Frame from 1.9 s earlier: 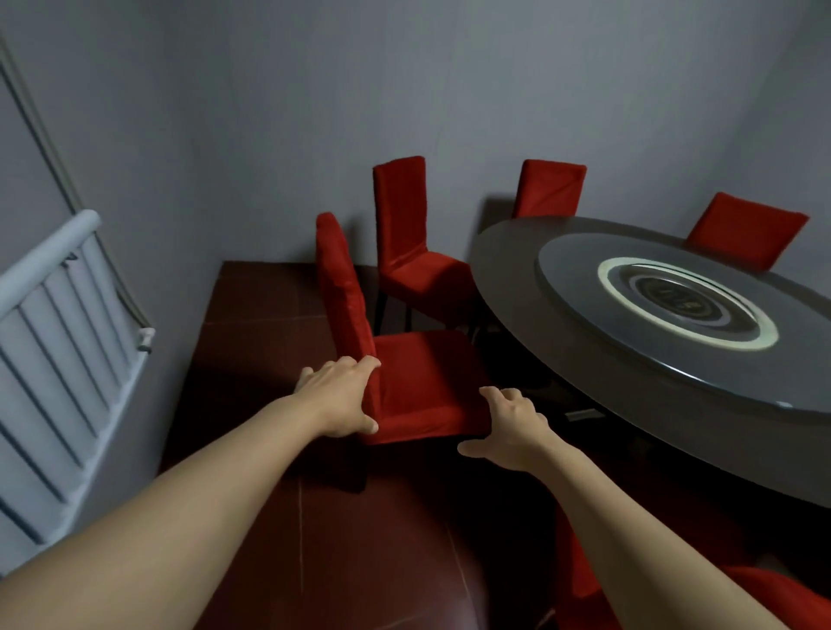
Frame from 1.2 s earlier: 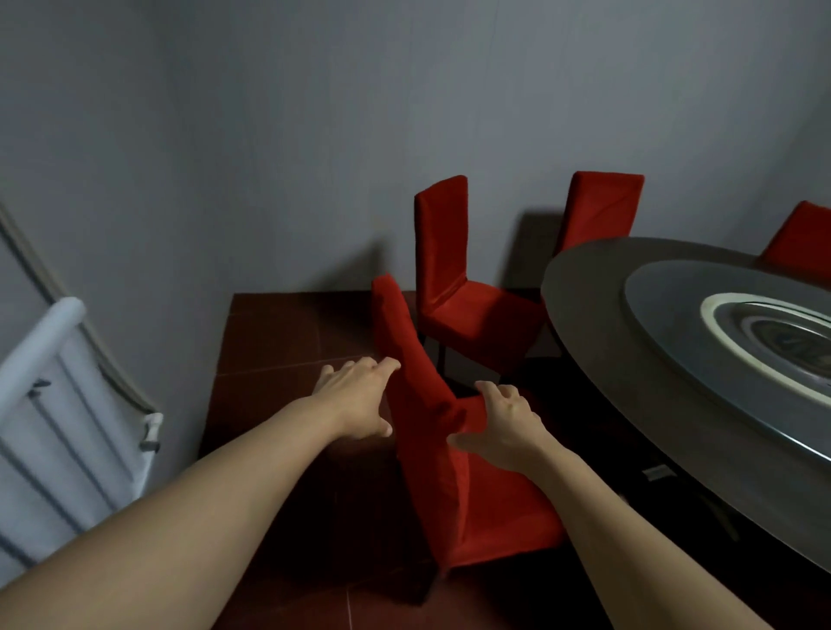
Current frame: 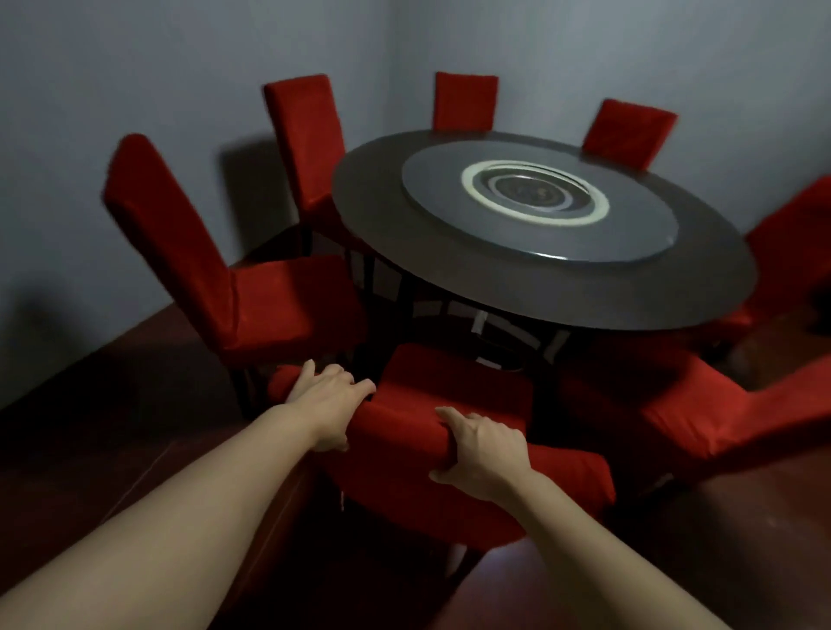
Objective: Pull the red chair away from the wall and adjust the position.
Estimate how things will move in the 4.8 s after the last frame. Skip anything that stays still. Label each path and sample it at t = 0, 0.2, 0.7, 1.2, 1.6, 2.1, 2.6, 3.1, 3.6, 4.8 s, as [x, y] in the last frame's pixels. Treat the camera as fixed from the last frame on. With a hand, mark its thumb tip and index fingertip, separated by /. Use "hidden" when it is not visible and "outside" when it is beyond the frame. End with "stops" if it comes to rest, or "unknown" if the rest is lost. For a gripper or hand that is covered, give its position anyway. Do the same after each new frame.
red covered chair: [422, 468] [418, 466] [430, 451] [437, 409] [435, 418] [427, 445] [437, 441] [463, 420] [456, 423] [474, 392]
left hand: [351, 441]/[375, 382] [354, 441]/[380, 397] [379, 404]/[410, 379] [392, 340]/[418, 324] [388, 352]/[414, 335] [365, 398]/[394, 367] [376, 379]/[411, 361] [430, 359]/[457, 337] [422, 364]/[457, 352] [448, 330]/[470, 309]
right hand: [423, 467]/[434, 402] [425, 458]/[443, 412] [461, 433]/[467, 411] [464, 369]/[466, 345] [455, 383]/[463, 353] [451, 444]/[462, 403] [487, 409]/[480, 390] [534, 378]/[522, 359] [537, 388]/[523, 376] [530, 355]/[526, 330]

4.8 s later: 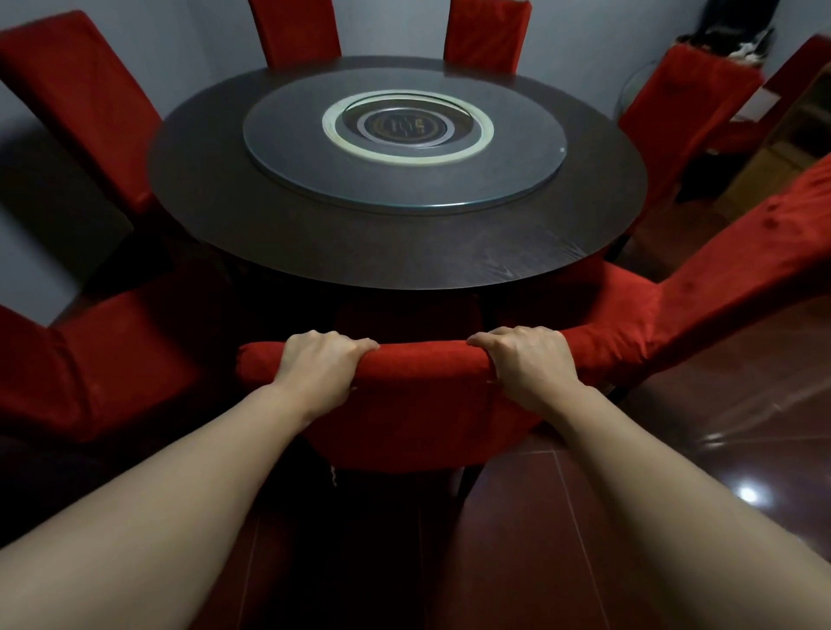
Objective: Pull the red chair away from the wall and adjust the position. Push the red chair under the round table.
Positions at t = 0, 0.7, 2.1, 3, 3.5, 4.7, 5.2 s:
red covered chair: [418, 400] [450, 419] [435, 417] outside stops
red covered chair: [45, 377] [45, 377] [45, 377] [45, 377] [45, 377] [45, 377] [1, 332]
left hand: [364, 371]/[385, 330] [403, 400]/[423, 362] [380, 442]/[377, 359] outside outside outside outside
right hand: [477, 368]/[463, 335] [519, 386]/[504, 355] [490, 436]/[486, 353] [16, 499]/[46, 363] outside outside outside

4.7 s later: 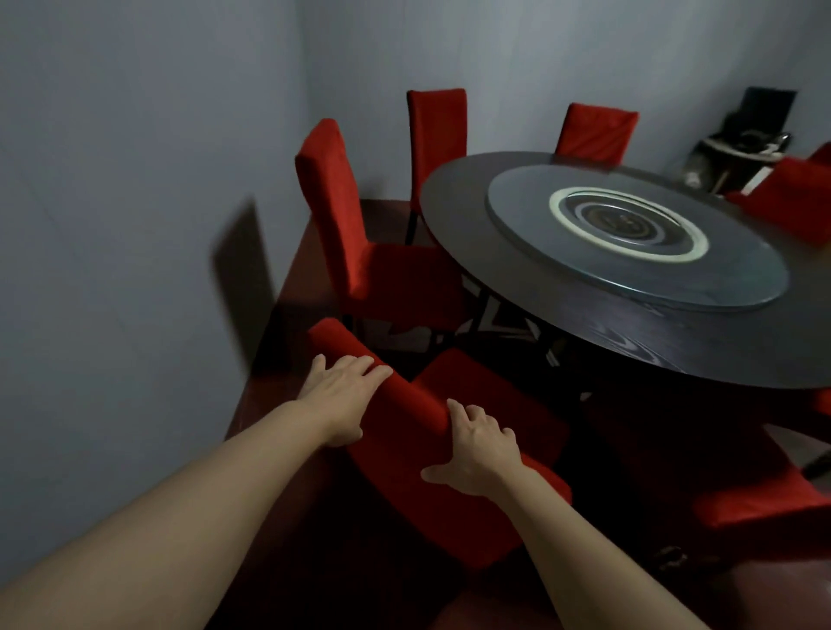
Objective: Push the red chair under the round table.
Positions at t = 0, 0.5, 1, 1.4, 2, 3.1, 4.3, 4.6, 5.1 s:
red covered chair: [409, 442] [418, 441] [420, 443] [413, 413] [425, 376] [420, 368] [499, 372] [514, 378] [505, 362]
left hand: [359, 428]/[390, 359] [360, 395]/[397, 362] [365, 389]/[389, 359] [371, 358]/[394, 337] [395, 319]/[413, 299] [397, 323]/[413, 303] [473, 337]/[484, 320] [482, 342]/[491, 328] [473, 336]/[485, 317]
right hand: [420, 469]/[450, 395] [415, 436]/[455, 387] [431, 436]/[465, 406] [427, 403]/[459, 379] [444, 362]/[466, 342] [440, 373]/[460, 352] [530, 382]/[550, 357] [548, 387]/[565, 361] [537, 373]/[556, 354]

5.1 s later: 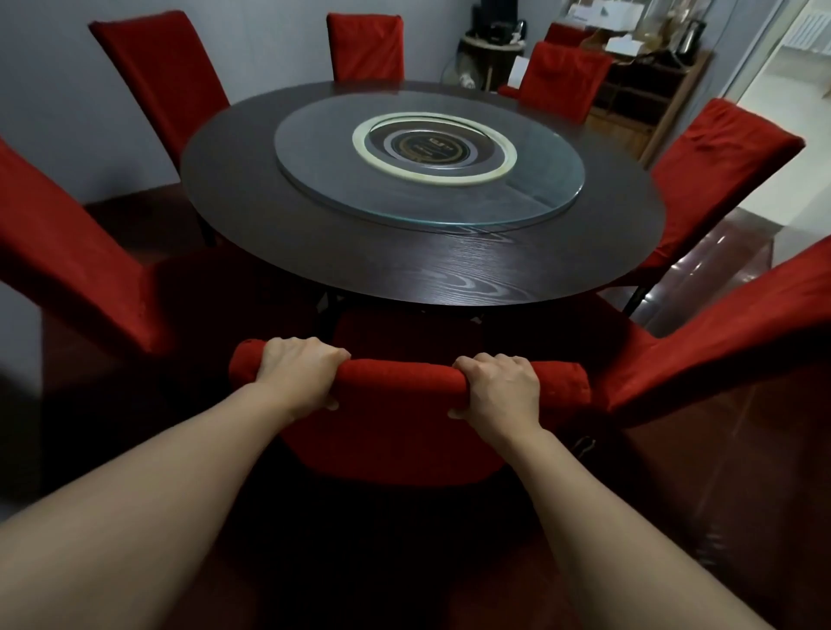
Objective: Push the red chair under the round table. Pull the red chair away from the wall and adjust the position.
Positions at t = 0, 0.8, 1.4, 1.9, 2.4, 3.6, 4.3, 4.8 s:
red covered chair: [400, 416] [405, 419] [128, 210] stops
left hand: [342, 396]/[346, 359] [341, 423]/[345, 345] [83, 376]/[94, 282] outside outside [96, 143]/[131, 123] [75, 123]/[116, 111] [37, 117]/[74, 110]
right hand: [443, 406]/[454, 369] [447, 432]/[453, 357] [194, 374]/[245, 303] outside/[37, 215] outside/[14, 149] [102, 149]/[149, 139] [75, 132]/[117, 122] [35, 125]/[64, 119]

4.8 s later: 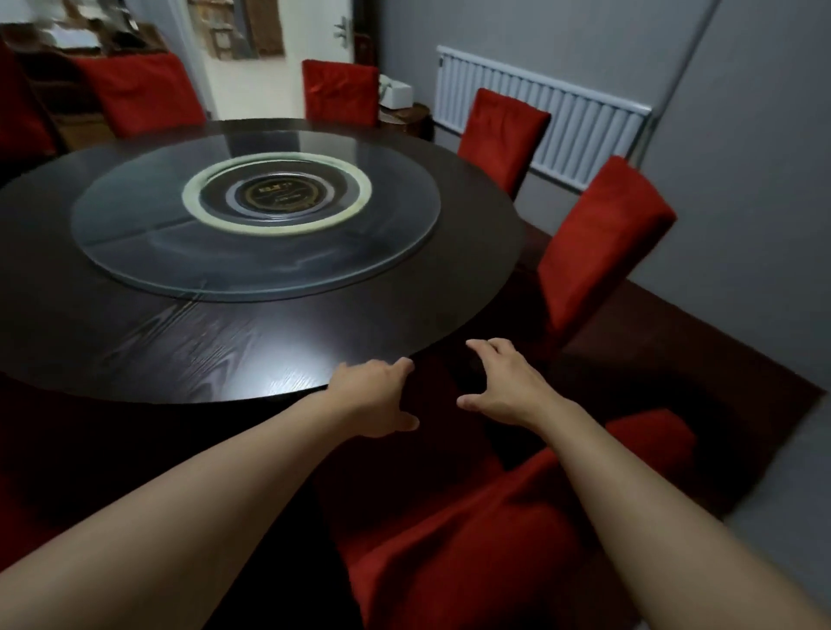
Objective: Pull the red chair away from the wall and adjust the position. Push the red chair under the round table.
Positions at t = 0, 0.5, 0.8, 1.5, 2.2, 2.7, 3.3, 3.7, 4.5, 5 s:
red covered chair: [506, 526] [506, 526] [534, 507] [521, 499] [463, 470] [457, 469] [462, 461] [462, 462] [458, 479] [458, 479]
left hand: [418, 414]/[409, 358] [485, 542]/[472, 455] [521, 624]/[507, 520] [477, 573]/[504, 489] [410, 510]/[439, 458] [411, 509]/[438, 459] [415, 505]/[442, 455] [429, 506]/[446, 453] [380, 487]/[366, 420] [201, 475]/[198, 414]
right hand: [454, 398]/[469, 336] [496, 498]/[523, 423] [568, 570]/[540, 475] [541, 525]/[531, 466] [476, 492]/[475, 447] [479, 493]/[472, 440] [473, 488]/[476, 433] [479, 490]/[480, 430] [447, 457]/[442, 392] [273, 450]/[296, 373]

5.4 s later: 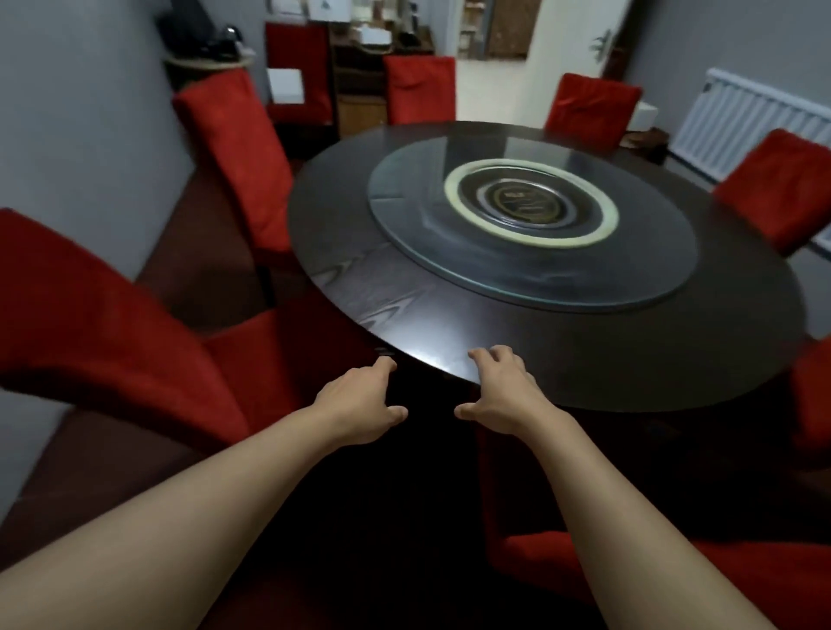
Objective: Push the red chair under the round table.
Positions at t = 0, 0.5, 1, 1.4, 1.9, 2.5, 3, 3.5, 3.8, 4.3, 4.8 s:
red covered chair: [117, 338] [117, 338] [117, 338] [117, 338] [105, 334] [130, 338] [176, 331] [197, 321] [202, 319] [208, 325] [216, 329]
left hand: [409, 407]/[394, 357] [172, 358]/[172, 305] [0, 300]/[13, 255] [9, 259]/[30, 222] outside/[40, 248] [34, 265]/[64, 245] [90, 260]/[123, 238] [121, 239]/[147, 228] [130, 235]/[157, 226] [137, 250]/[164, 237] [136, 266]/[168, 240]
right hand: [452, 405]/[470, 348] [221, 363]/[253, 298] [53, 318]/[100, 261] [31, 261]/[83, 230] outside/[64, 274] [51, 325]/[81, 292] [112, 316]/[129, 292] [143, 302]/[162, 279] [150, 301]/[166, 280] [157, 315]/[175, 290] [167, 318]/[193, 285]

